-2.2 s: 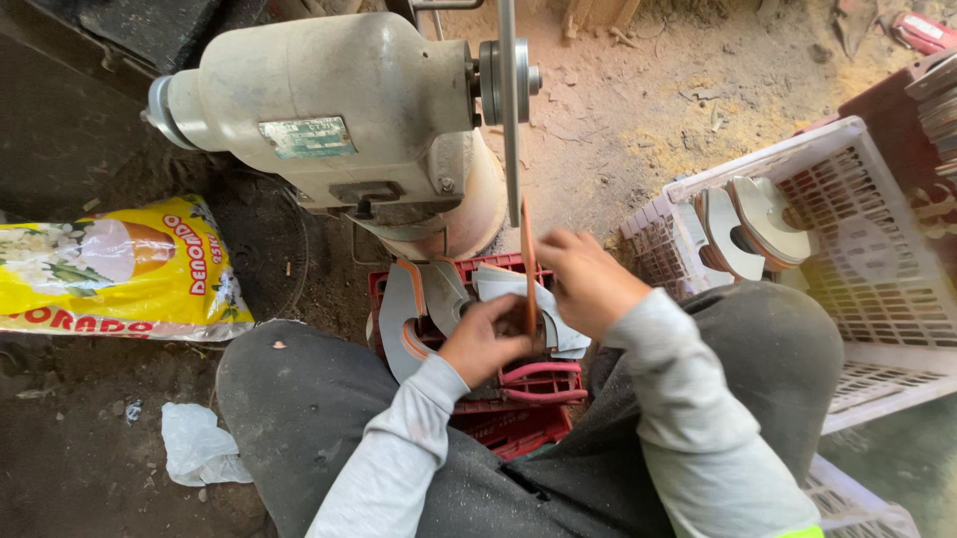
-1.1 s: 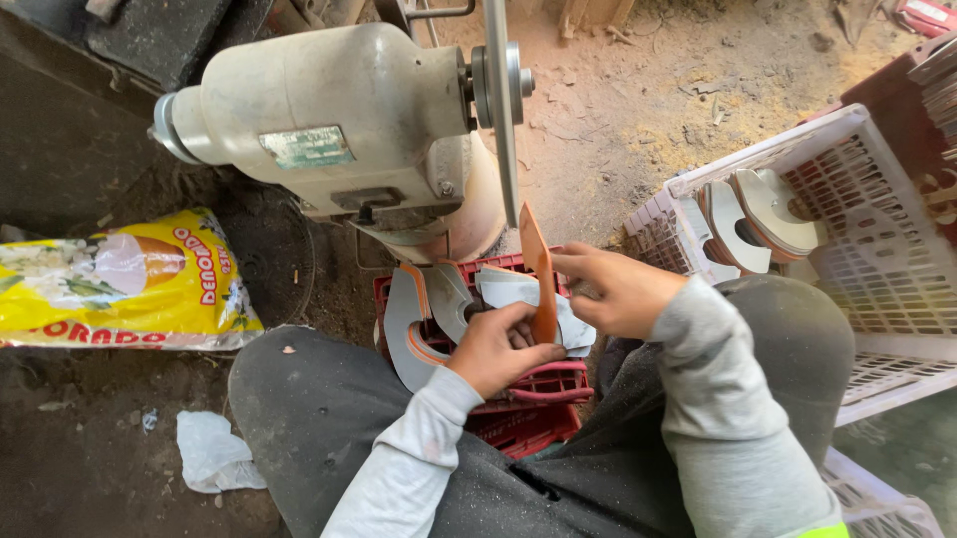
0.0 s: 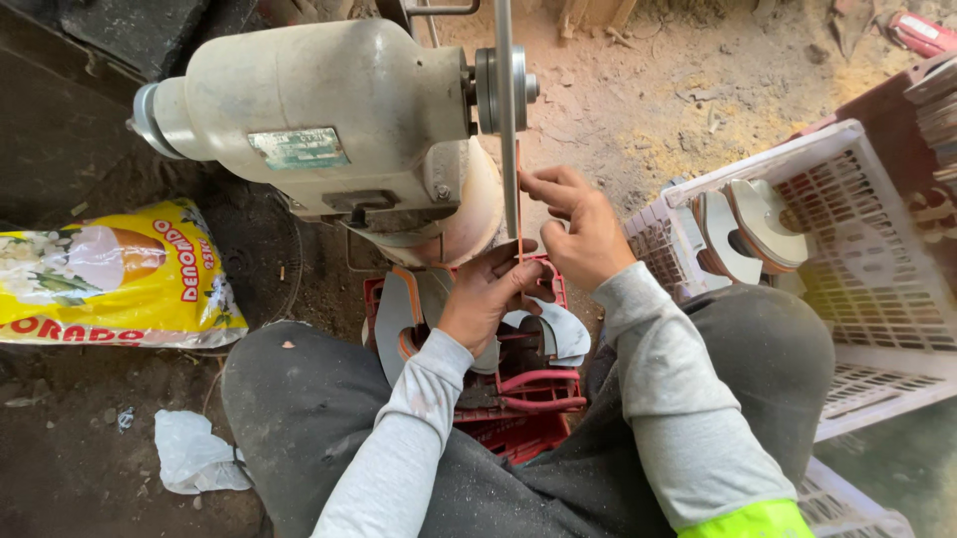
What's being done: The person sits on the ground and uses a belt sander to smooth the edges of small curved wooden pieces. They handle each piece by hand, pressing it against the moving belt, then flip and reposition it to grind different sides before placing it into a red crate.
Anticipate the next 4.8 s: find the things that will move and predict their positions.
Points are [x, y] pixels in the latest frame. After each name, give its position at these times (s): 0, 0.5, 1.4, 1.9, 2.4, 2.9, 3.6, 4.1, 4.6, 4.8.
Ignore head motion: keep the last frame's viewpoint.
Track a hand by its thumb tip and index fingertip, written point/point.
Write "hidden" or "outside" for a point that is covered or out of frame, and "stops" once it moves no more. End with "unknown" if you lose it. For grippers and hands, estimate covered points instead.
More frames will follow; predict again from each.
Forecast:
orange curved wooden piece: [519, 209] [526, 267] [523, 256] [520, 259] [526, 248] [519, 256] [530, 245] [520, 245] [574, 276] [566, 233]
left hand: [532, 264]/[536, 246] [544, 329]/[520, 287] [540, 317]/[522, 274] [534, 293]/[545, 272] [541, 304]/[538, 272] [539, 317]/[531, 283] [546, 308]/[538, 272] [536, 308]/[523, 270] [512, 314]/[469, 256] [574, 331]/[537, 274]
right hand: [557, 224]/[516, 171] [580, 267]/[545, 265] [573, 253]/[539, 243] [554, 239]/[522, 207] [559, 233]/[531, 219] [571, 247]/[528, 225] [567, 229]/[539, 220] [563, 228]/[533, 210] [569, 280]/[574, 269] [566, 260]/[588, 247]

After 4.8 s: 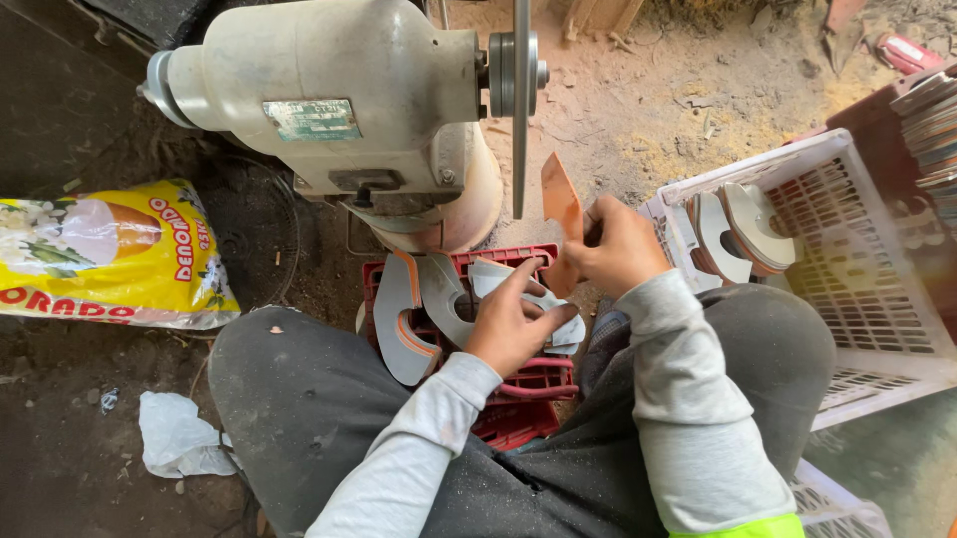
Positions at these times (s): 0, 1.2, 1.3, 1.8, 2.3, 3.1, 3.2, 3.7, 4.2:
orange curved wooden piece: [568, 221] [552, 267] [549, 256] [578, 264] [509, 296] [484, 287] [483, 288] [545, 294] [545, 294]
gray curved wooden piece: [444, 300] [444, 300] [444, 300] [444, 300] [444, 300] [444, 300] [444, 300] [427, 308] [473, 297]
left hand: [574, 313]/[539, 259] [525, 323]/[521, 284] [520, 316]/[517, 274] [549, 331]/[546, 302] [473, 295]/[461, 265] [464, 301]/[452, 263] [464, 301]/[450, 263] [436, 272]/[423, 238] [459, 274]/[443, 252]
right hand: [568, 245]/[590, 234] [585, 280]/[553, 262] [587, 264]/[557, 243] [579, 251]/[578, 229] [532, 288]/[515, 271] [511, 306]/[518, 276] [512, 308]/[517, 277] [465, 353]/[461, 319] [523, 302]/[522, 296]

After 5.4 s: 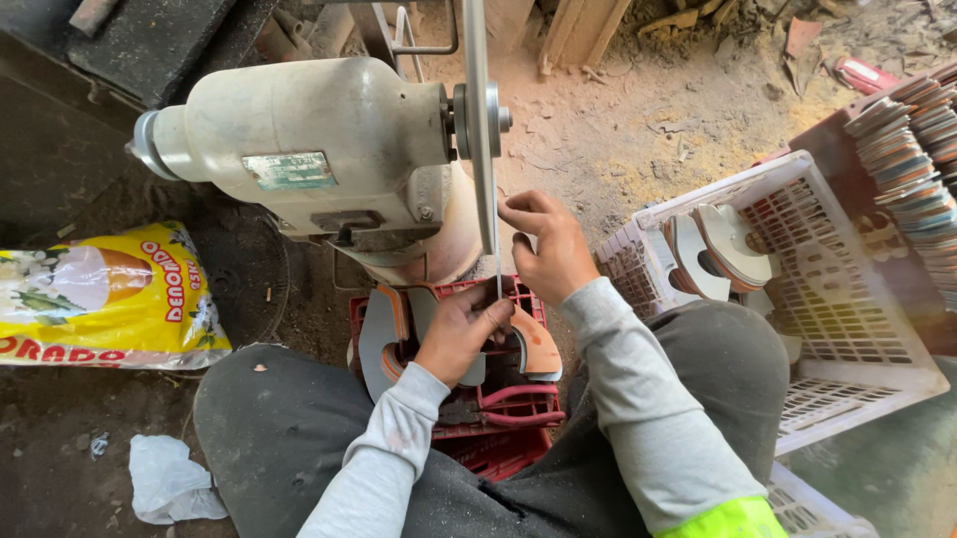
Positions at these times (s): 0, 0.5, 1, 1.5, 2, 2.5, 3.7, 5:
gray curved wooden piece: [498, 257] [496, 250] [504, 278] [493, 228] [495, 265] [496, 230] [494, 229] [499, 248]
left hand: [508, 304]/[512, 305] [505, 297]/[510, 288] [505, 335]/[491, 298] [502, 269]/[510, 279] [507, 327]/[515, 319] [505, 279]/[510, 276] [502, 275]/[512, 280] [531, 309]/[524, 284]
right hand: [521, 239]/[499, 209] [520, 234]/[499, 209] [536, 278]/[511, 258] [517, 229]/[493, 195] [526, 278]/[498, 250] [520, 237]/[497, 191] [519, 247]/[494, 191] [524, 242]/[505, 207]

